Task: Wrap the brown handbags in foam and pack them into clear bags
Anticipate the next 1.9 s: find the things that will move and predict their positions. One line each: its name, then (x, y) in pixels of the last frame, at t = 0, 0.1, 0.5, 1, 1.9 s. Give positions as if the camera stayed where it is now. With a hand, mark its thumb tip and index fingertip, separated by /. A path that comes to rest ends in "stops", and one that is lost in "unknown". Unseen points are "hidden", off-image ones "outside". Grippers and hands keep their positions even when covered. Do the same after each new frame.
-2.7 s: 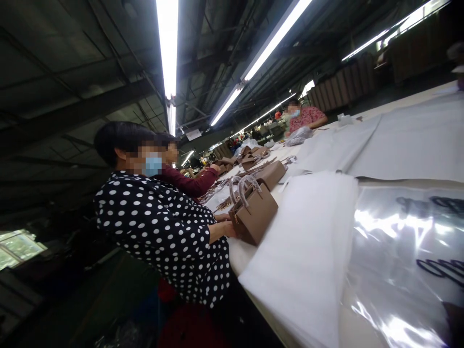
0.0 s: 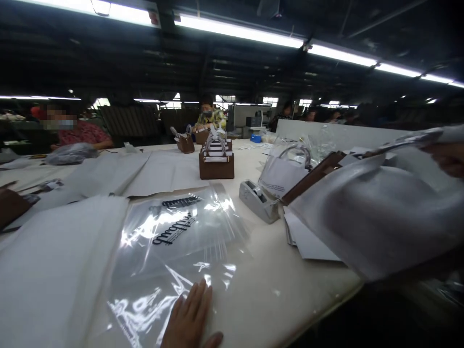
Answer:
clear plastic bag with black logo: (174, 271) (174, 271) (175, 258) (182, 257) (197, 256)
left hand: (213, 328)/(209, 295) (217, 324)/(213, 293) (208, 314)/(212, 299) unknown

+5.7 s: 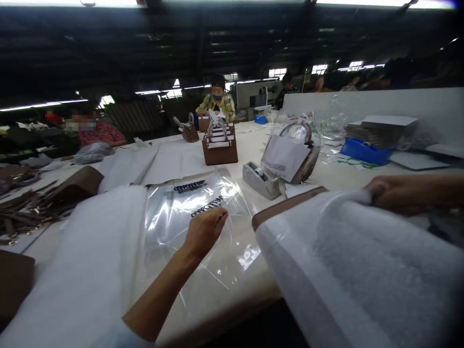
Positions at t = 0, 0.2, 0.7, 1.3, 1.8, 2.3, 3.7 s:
foam-wrapped brown handbag: hidden (304, 288) (274, 257) (264, 247) (221, 228) (210, 237) (208, 218)
clear plastic bag with black logo: (207, 232) (196, 237) (198, 221) (213, 219) (195, 225) (188, 231) (192, 235)
left hand: (226, 216)/(227, 218) (227, 222)/(229, 223) (232, 242)/(237, 248) (219, 244)/(224, 249) (247, 267)/(248, 269) (277, 233)/(265, 221) (197, 272)/(204, 283)

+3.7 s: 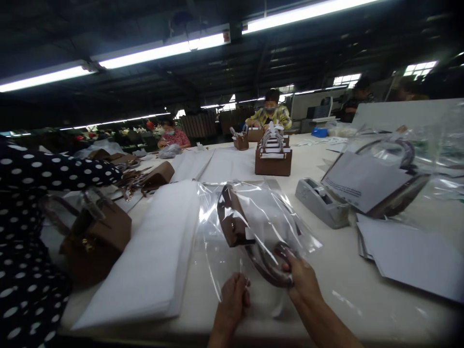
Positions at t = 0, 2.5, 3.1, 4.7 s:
foam-wrapped brown handbag: (257, 224) (244, 217) stops
clear plastic bag with black logo: (250, 237) (273, 218) stops
white cardboard sheet: (413, 256) (411, 245) (417, 241) (316, 280)
left hand: (250, 274)/(254, 289) (375, 289)/(371, 279) (377, 243)/(386, 250) (258, 252)/(250, 231)
right hand: (280, 247)/(284, 253) (423, 285)/(402, 260) (414, 289)/(402, 259) (343, 272)/(348, 288)

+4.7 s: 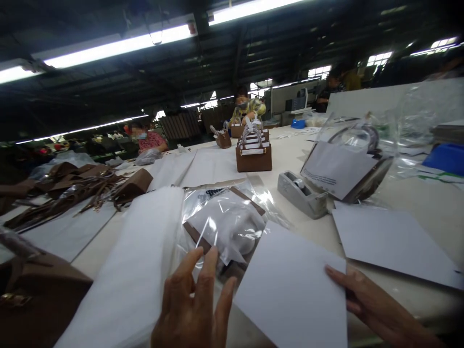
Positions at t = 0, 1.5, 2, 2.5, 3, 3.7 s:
clear plastic bag with black logo: (225, 232) (225, 232) (225, 232) (225, 232) (208, 228) (210, 223)
white cardboard sheet: (294, 288) (231, 216) (231, 216) (231, 216) (237, 212) (239, 211)
white cardboard sheet with tan back: (392, 242) (383, 231) (370, 287) (356, 284) (344, 282) (314, 269)
right hand: (322, 270)/(328, 286) (378, 268)/(363, 234) (450, 284)/(419, 274) unknown

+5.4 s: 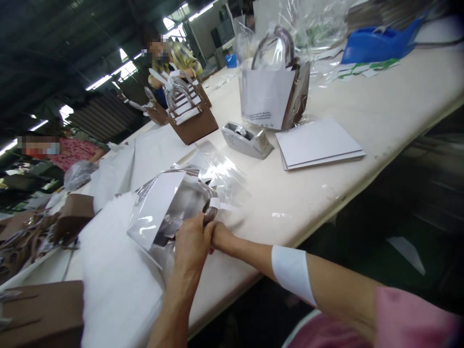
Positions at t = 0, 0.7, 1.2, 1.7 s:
foam-wrapped brown handbag: (174, 215) (166, 208) (117, 217) outside
clear plastic bag with black logo: (178, 217) (160, 209) (112, 210) (127, 306)
white cardboard sheet: (156, 208) (147, 202) (63, 189) hidden
left hand: (210, 221)/(207, 224) (149, 230)/(147, 211) (36, 165)/(49, 178) outside
right hand: (198, 230)/(199, 234) (232, 215)/(232, 217) (156, 177)/(160, 183) unknown

